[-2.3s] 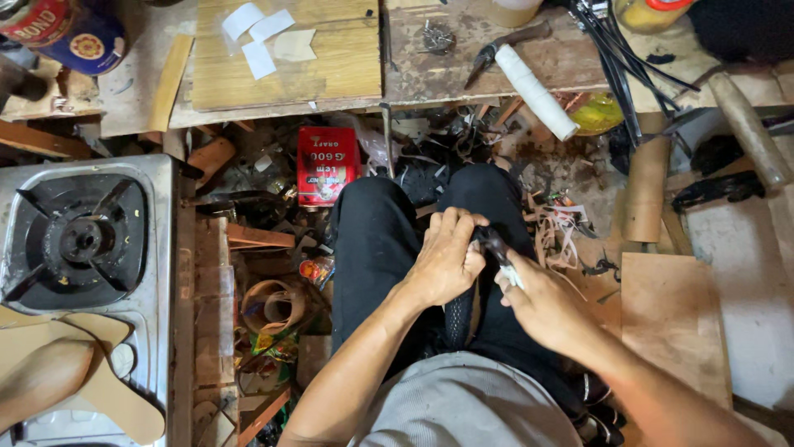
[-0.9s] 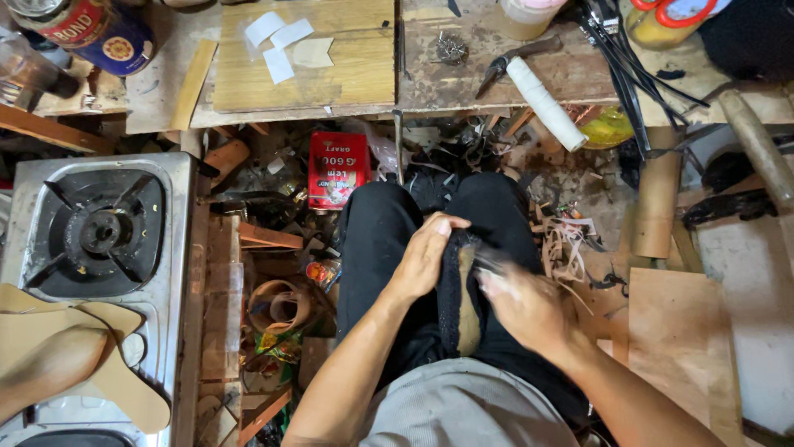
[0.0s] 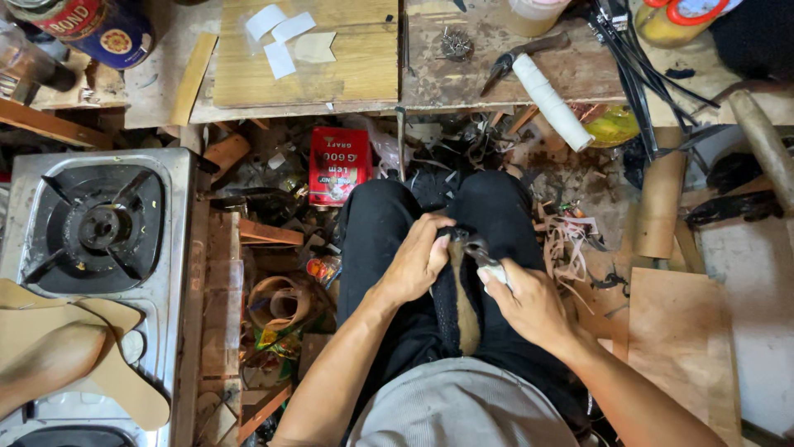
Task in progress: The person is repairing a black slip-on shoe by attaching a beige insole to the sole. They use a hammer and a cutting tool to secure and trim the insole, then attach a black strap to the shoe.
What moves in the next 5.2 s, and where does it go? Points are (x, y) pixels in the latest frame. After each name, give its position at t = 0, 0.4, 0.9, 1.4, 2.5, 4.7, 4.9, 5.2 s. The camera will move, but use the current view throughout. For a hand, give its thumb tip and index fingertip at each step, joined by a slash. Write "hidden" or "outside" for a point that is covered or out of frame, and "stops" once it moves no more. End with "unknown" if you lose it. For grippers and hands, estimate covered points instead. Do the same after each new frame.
black woven slip-on shoe on a wooden last: (457, 293) (459, 297) (455, 296) (455, 302) (408, 305) (394, 260) (390, 277) (384, 292)
pincers with white-wrapped handles: (489, 266) (479, 279) (488, 272) (472, 269) (516, 256) hidden (468, 242) (478, 255)
left hand: (445, 242)/(452, 222) (450, 246)/(459, 226) (445, 259)/(451, 227) (456, 267)/(460, 227) (409, 234)/(432, 212) (412, 236)/(410, 212) (411, 244)/(411, 219) (401, 245)/(409, 224)
right hand: (486, 275)/(495, 277) (474, 284)/(482, 286) (482, 279)/(486, 281) (472, 276)/(486, 280) (496, 246)/(490, 240) unknown

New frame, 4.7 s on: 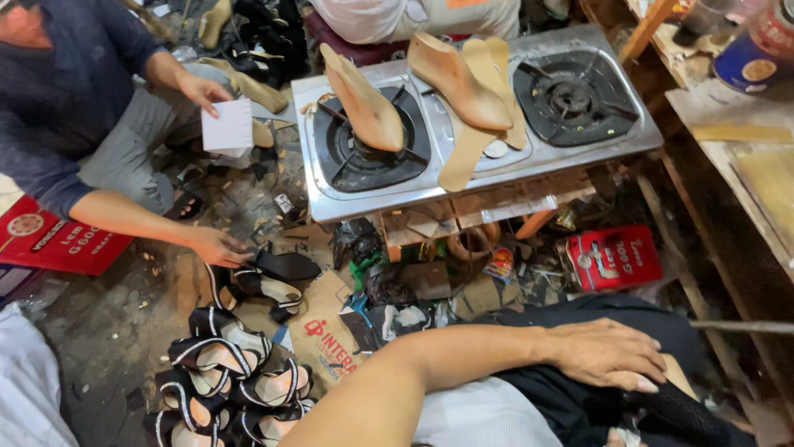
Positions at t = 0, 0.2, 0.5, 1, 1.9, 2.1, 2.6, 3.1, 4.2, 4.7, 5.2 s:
black woven slip-on shoe on a wooden last: (685, 404) (685, 408) (676, 408) (718, 420) outside outside outside outside outside (762, 426) (766, 409)
left hand: (640, 391)/(657, 382) (641, 395)/(659, 388) (643, 387)/(658, 388) (626, 378)/(639, 383) outside outside outside outside outside (640, 384)/(681, 348) (678, 390)/(684, 347)

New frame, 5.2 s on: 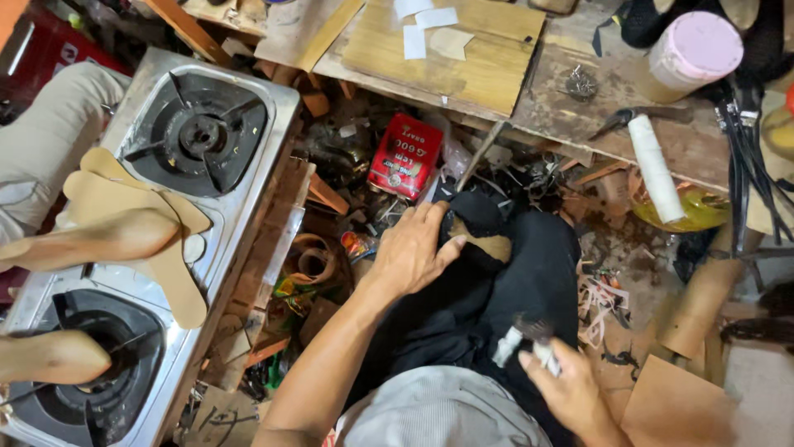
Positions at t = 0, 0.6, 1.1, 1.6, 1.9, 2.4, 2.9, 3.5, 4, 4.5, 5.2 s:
black woven slip-on shoe on a wooden last: (474, 236) (508, 254) (507, 262) (509, 261) (510, 252) (513, 253) (523, 258) (518, 244) stops
pincers with white-wrapped handles: (527, 345) (495, 294) (476, 292) (473, 295) (526, 384) (536, 393) stops
hammer with a white-wrapped handle: (650, 156) (650, 156) (650, 156) (650, 156) (650, 156) (650, 156) (650, 156) (641, 239) (513, 287) (506, 281) (501, 278)
left hand: (463, 241)/(443, 203) (466, 274)/(475, 240) (460, 268)/(472, 244) (453, 266)/(468, 248) (435, 237)/(451, 223) (445, 245)/(458, 229) (458, 250)/(471, 243) (459, 230)/(473, 222) (458, 231)/(468, 214) (469, 235)/(481, 219) (475, 275)/(474, 219)
right hand: (522, 354)/(533, 354) (492, 307)/(489, 289) (473, 306)/(482, 271) (469, 311)/(476, 284) (507, 378)/(512, 350) (464, 253)/(464, 239) (483, 263)/(482, 245) (612, 256)/(626, 249) (495, 301)/(503, 278) (495, 298)/(499, 283) (492, 291)/(493, 279)

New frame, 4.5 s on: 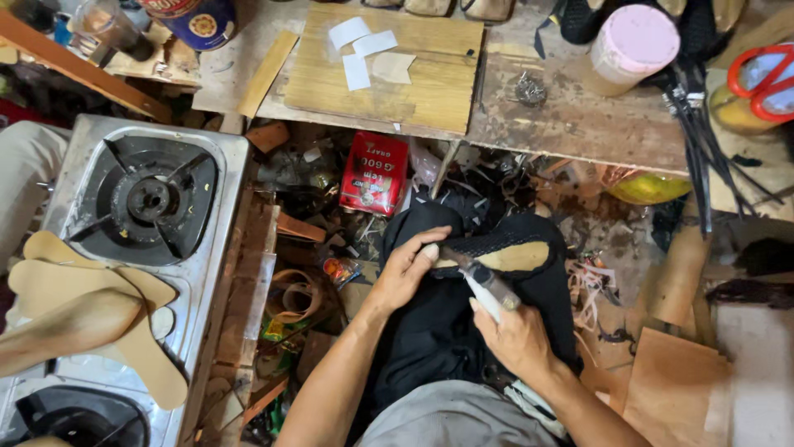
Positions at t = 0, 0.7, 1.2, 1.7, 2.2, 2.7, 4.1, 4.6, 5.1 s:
black woven slip-on shoe on a wooden last: (489, 255) (489, 256) (489, 252) (490, 257) (489, 246) (487, 249) (486, 259) (486, 252) (441, 261)
hammer with a white-wrapped handle: (485, 288) (479, 287) (475, 287) (490, 280) (499, 282) (504, 317) (569, 279) (613, 238) (628, 148)
left hand: (440, 249)/(450, 231) (453, 288)/(443, 232) (453, 282)/(445, 232) (457, 266)/(449, 224) (459, 267)/(446, 220) (455, 267)/(445, 228) (465, 258)/(477, 226) (461, 265)/(479, 219) (403, 257)/(466, 276)
right hand: (478, 307)/(479, 290) (473, 301)/(472, 288) (468, 301)/(472, 282) (482, 298)/(486, 289) (488, 304)/(493, 285) (472, 309)/(476, 296) (557, 302)/(566, 283) (597, 256)/(614, 242) (609, 187)/(626, 156)

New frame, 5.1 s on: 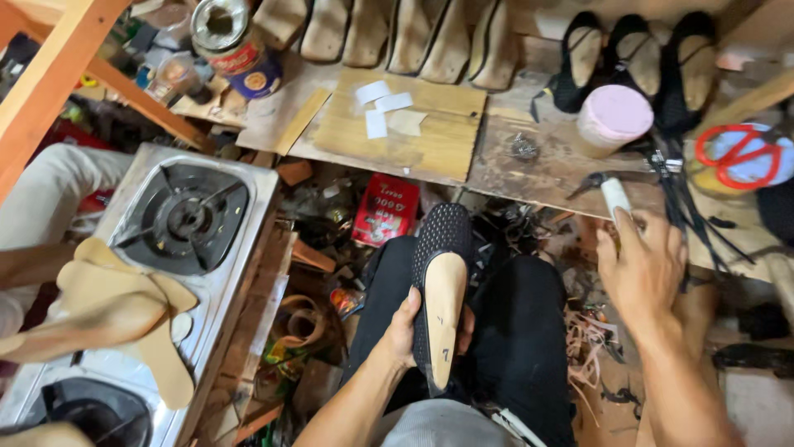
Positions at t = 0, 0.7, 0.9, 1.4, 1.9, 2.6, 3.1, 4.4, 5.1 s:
black woven slip-on shoe on a wooden last: (442, 296) (461, 274) (458, 278) (464, 331) (501, 322) (485, 326) (465, 307) (396, 348) (466, 289)
pincers with white-wrapped handles: (512, 425) (506, 419) (504, 417) (626, 383) (549, 372) (537, 361) (518, 343) (567, 170) (577, 176)
hammer with a white-wrapped handle: (618, 206) (629, 222) stops
left hand: (407, 289)/(465, 312) (436, 253)/(480, 274) (432, 252)/(477, 267) (456, 347)/(496, 317) (495, 350)/(500, 298) (478, 355)/(482, 301) (469, 336)/(460, 283) (381, 319)/(428, 321) (356, 266)/(406, 250)
right hand: (600, 239)/(614, 213) (514, 446)/(511, 401) (510, 439)/(506, 401) (659, 423)/(572, 362) (548, 392)/(532, 358) (536, 382)/(532, 339) (516, 359)/(511, 325) (546, 182)/(571, 151) (534, 275)/(525, 268)

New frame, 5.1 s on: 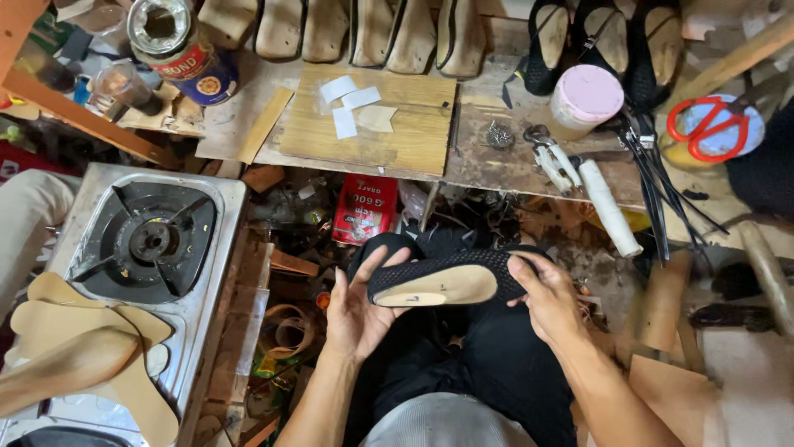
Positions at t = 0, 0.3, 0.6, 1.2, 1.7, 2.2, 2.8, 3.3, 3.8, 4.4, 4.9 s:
black woven slip-on shoe on a wooden last: (449, 282) (444, 278) (445, 288) (427, 273) (354, 211) (311, 78) (340, 122) outside (284, 13) (321, 123) (443, 293)
left hand: (334, 271)/(384, 248) (390, 310)/(387, 250) (431, 322)/(416, 258) (419, 288)/(406, 245) (371, 220)/(340, 192) (334, 82)/(281, 50) (316, 122)/(323, 119) outside (213, 21)/outside (288, 99)/(360, 77) (454, 294)/(423, 260)
right hand: (514, 260)/(506, 254) (507, 255)/(492, 247) (483, 269)/(470, 255) (478, 278)/(464, 266) (508, 278)/(507, 261) (498, 269)/(501, 255) (499, 286)/(499, 277) (498, 290)/(499, 279) (499, 292)/(499, 281) (494, 288)/(496, 274) (459, 297)/(458, 261)

